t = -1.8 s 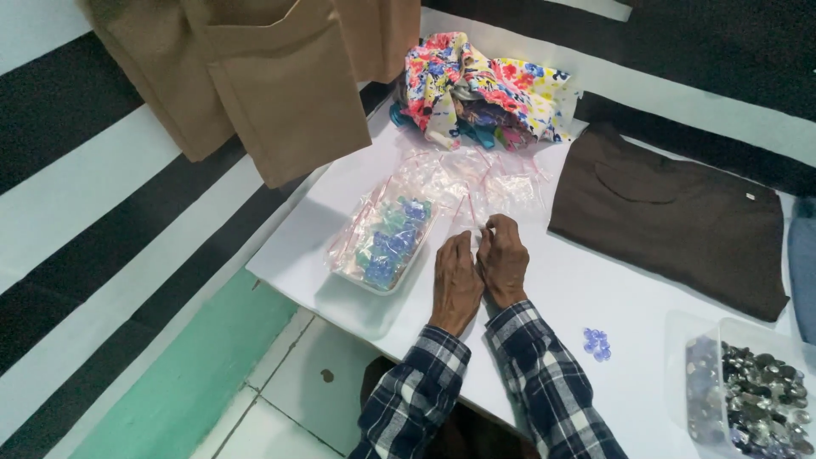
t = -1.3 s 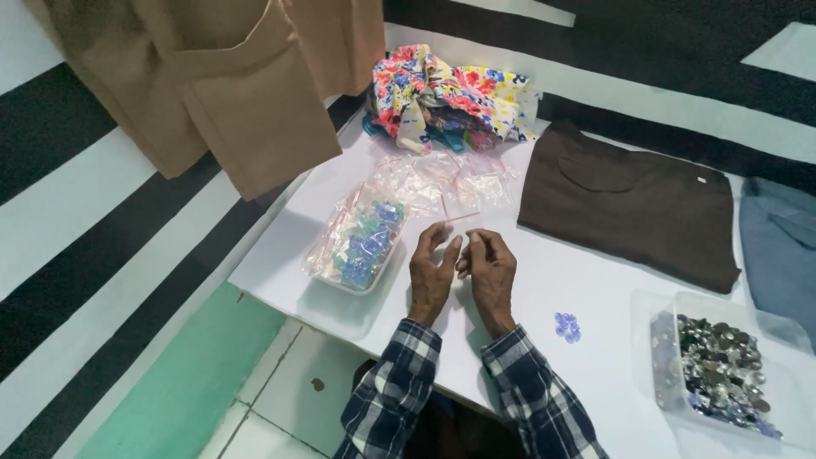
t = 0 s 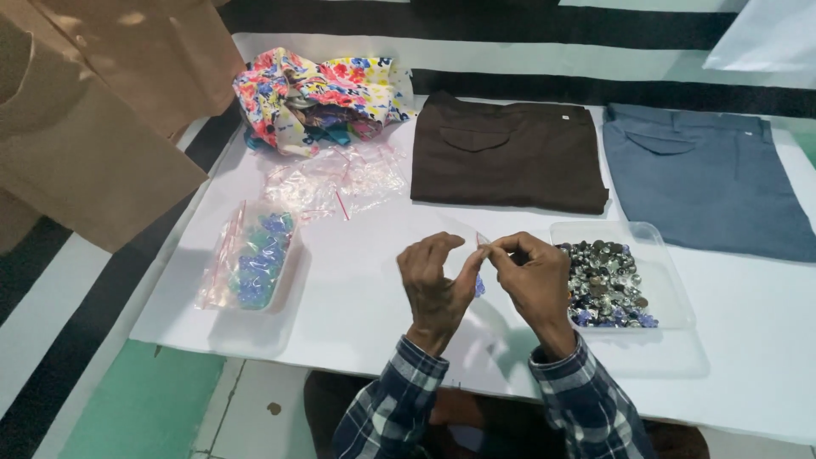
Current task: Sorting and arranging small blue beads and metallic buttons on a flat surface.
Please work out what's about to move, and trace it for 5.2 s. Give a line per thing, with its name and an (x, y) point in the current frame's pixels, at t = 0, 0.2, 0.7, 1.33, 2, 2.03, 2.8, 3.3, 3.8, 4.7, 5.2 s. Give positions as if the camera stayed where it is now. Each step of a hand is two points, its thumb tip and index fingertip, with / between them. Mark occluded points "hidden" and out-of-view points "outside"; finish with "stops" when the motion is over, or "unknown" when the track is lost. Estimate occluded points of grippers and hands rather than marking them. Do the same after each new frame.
small clear zip bag: (479, 245) (480, 227) (480, 229) (483, 238) (517, 312) (518, 314) (492, 363) (509, 335) (490, 296) (452, 263) (458, 267)
left hand: (485, 251)/(465, 243) (493, 246)/(489, 244) (480, 254)/(487, 251) (483, 244)/(486, 245) (507, 299)/(523, 283) (507, 302)/(520, 290) (515, 339)/(519, 327) (508, 332)/(510, 327) (490, 301)/(489, 298) (448, 274)/(453, 273) (450, 273)/(457, 267)
right hand: (491, 247)/(487, 248) (490, 258)/(479, 256) (510, 241)/(506, 231) (508, 262)/(495, 240) (527, 289)/(514, 284) (527, 291)/(513, 287) (506, 345)/(502, 344) (521, 337)/(521, 329) (505, 305)/(493, 302) (482, 290)/(482, 277) (476, 287)/(471, 280)

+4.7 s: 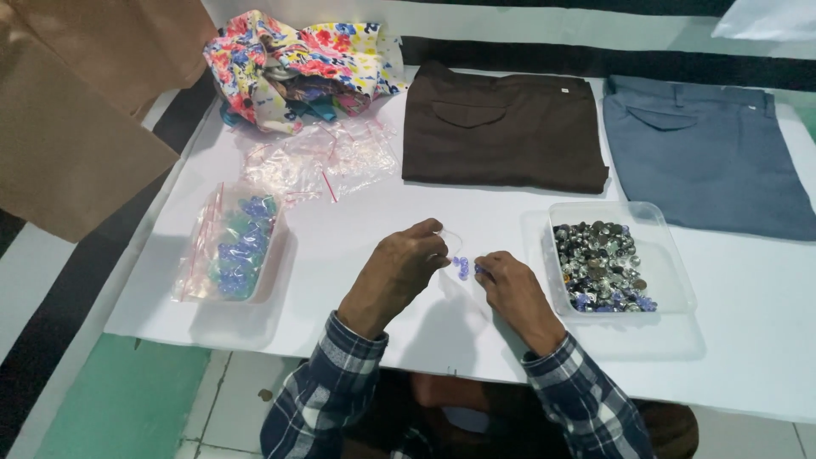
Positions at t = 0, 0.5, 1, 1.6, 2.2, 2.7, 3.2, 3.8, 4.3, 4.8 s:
bunch of small blue buttons: (463, 268) (469, 268) (463, 266) (457, 262) (457, 266) (457, 266) (457, 266) (468, 264) (448, 241) (437, 266)
left hand: (443, 261)/(448, 260) (446, 260)/(453, 254) (439, 259)/(445, 253) (438, 261)/(447, 249) (434, 262)/(443, 250) (435, 263)/(445, 252) (427, 264)/(438, 244) stops
right hand: (478, 275)/(477, 261) (471, 274)/(466, 265) (475, 269)/(470, 258) (457, 251)/(457, 237) (483, 279)/(479, 272) (474, 261)/(473, 246) (459, 247)/(454, 226) (470, 271)/(463, 258) (451, 249)/(444, 230) (454, 251)/(444, 220)

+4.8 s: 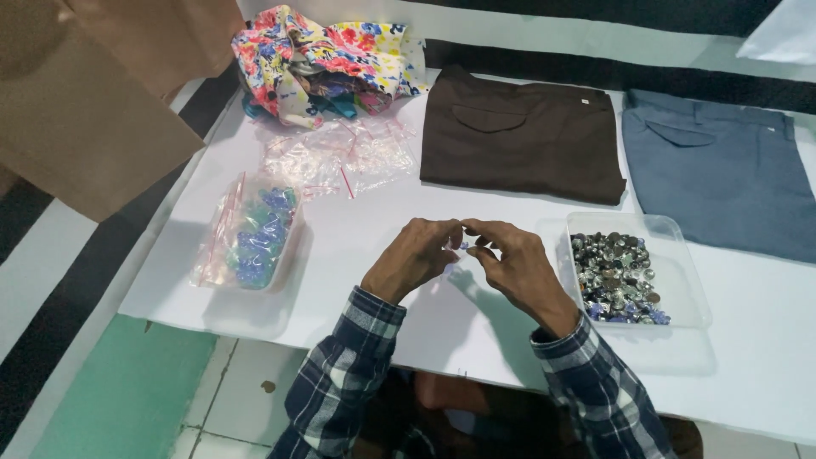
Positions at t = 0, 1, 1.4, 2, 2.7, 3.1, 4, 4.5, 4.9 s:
small clear zip bag: (456, 259) (481, 252) (474, 260) (456, 238) (295, 213) (253, 219) (256, 220) hidden hidden
bunch of small blue buttons: (455, 265) (483, 269) (471, 277) (461, 253) (309, 222) (260, 217) (261, 217) hidden hidden
left hand: (449, 260)/(460, 241) (475, 244)/(479, 207) (479, 246)/(487, 231) (446, 219)/(440, 203) (265, 194)/(257, 189) (223, 188)/(213, 184) (235, 195)/(235, 190) (400, 208)/(400, 199) (604, 265)/(621, 262)
right hand: (472, 251)/(464, 220) (486, 244)/(484, 238) (483, 238)/(479, 237) (474, 251)/(471, 246) (324, 211)/(326, 207) (269, 207)/(276, 185) (268, 227)/(263, 199) (479, 243)/(477, 224) (674, 264)/(654, 252)

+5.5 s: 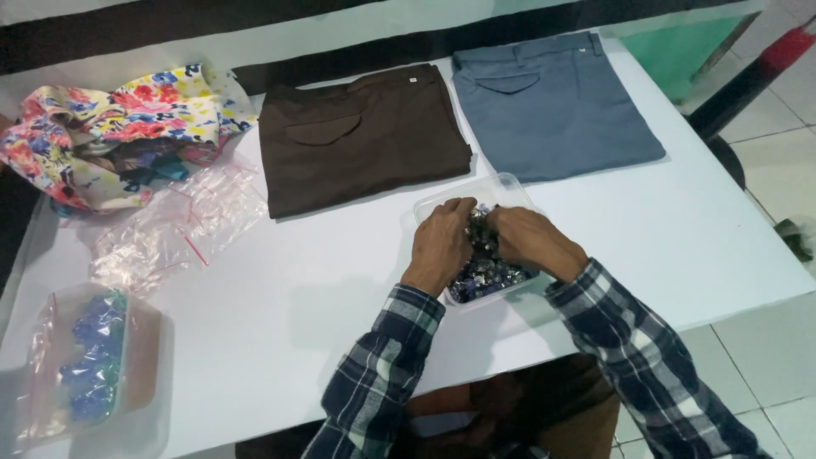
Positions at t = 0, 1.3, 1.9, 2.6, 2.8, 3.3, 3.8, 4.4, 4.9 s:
left hand: (457, 237)/(472, 205) (464, 248)/(467, 253) (474, 242)/(476, 236) (461, 247)/(474, 236) (462, 223)/(476, 210) (445, 207)/(454, 193) (448, 212)/(453, 190) (467, 220)/(476, 204) (471, 219)/(479, 208)
right hand: (506, 238)/(500, 232) (495, 222)/(492, 219) (488, 199)/(483, 197) (495, 203)/(486, 205) (495, 213)/(489, 213) (506, 229)/(504, 230) (479, 228)/(480, 223) (480, 211)/(473, 209) (483, 213)/(476, 214)

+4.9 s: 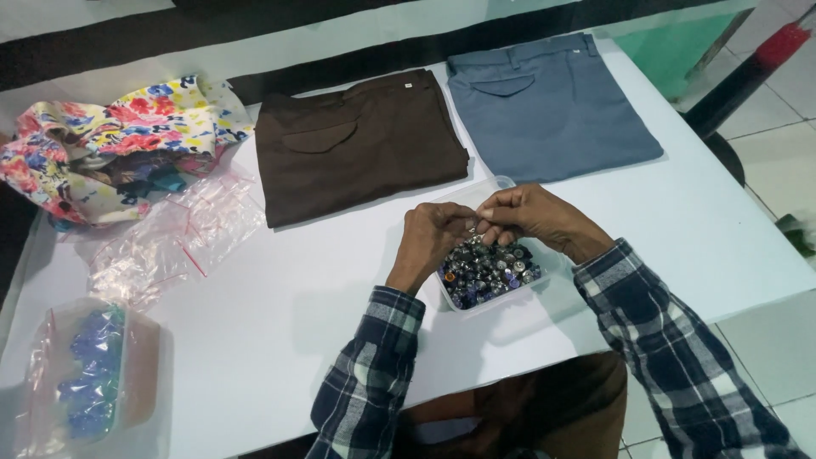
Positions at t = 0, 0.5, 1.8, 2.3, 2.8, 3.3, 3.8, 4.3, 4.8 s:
small blue button: hidden hidden hidden hidden hidden hidden hidden (354, 240) (352, 268)
small blue button: hidden hidden hidden hidden (484, 224) (453, 231) (418, 239) (380, 248) (359, 260)
left hand: (468, 224)/(475, 213) (464, 225)/(475, 209) (464, 223)/(479, 210) (465, 225)/(480, 212) (466, 223)/(478, 212) (471, 222)/(477, 205) (464, 219)/(471, 205) (356, 244)/(352, 236) (340, 276)/(340, 269)
right hand: (480, 217)/(472, 219) (478, 226)/(476, 226) (484, 221)/(476, 218) (486, 225)/(476, 219) (483, 219)/(473, 216) (481, 221)/(474, 207) (486, 208)/(474, 192) (377, 254)/(370, 243) (346, 278)/(343, 274)

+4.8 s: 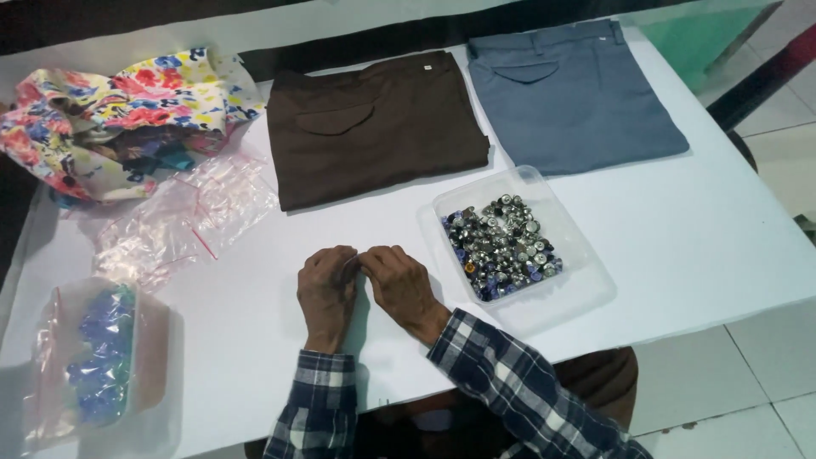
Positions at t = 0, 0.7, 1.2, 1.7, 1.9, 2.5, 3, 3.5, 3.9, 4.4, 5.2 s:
small blue button: (375, 257) (368, 283) (368, 283) (368, 283) (368, 283) (368, 283) (368, 283) (368, 283) (368, 283) (368, 283) hidden
small blue button: (381, 249) (356, 260) (356, 260) (356, 260) (356, 260) (356, 260) (356, 260) (356, 260) (356, 260) (356, 260) hidden
left hand: (356, 264)/(356, 257) (473, 257)/(479, 246) (489, 268)/(506, 265) (484, 267)/(505, 268) (485, 268)/(504, 268) (485, 270)/(504, 269) (488, 271)/(505, 271) (486, 269)/(503, 269) (483, 260)/(500, 251) (505, 205)/(496, 198) (382, 229)/(373, 212)
right hand: (364, 267)/(361, 263) (544, 231)/(519, 233) (548, 237)/(537, 242) (532, 234)/(522, 233) (545, 249)/(534, 251) (544, 229)/(532, 221) (545, 226)/(529, 223) (530, 231)/(524, 231) (527, 214)/(521, 211) (509, 212)/(500, 198) (435, 249)/(431, 234)

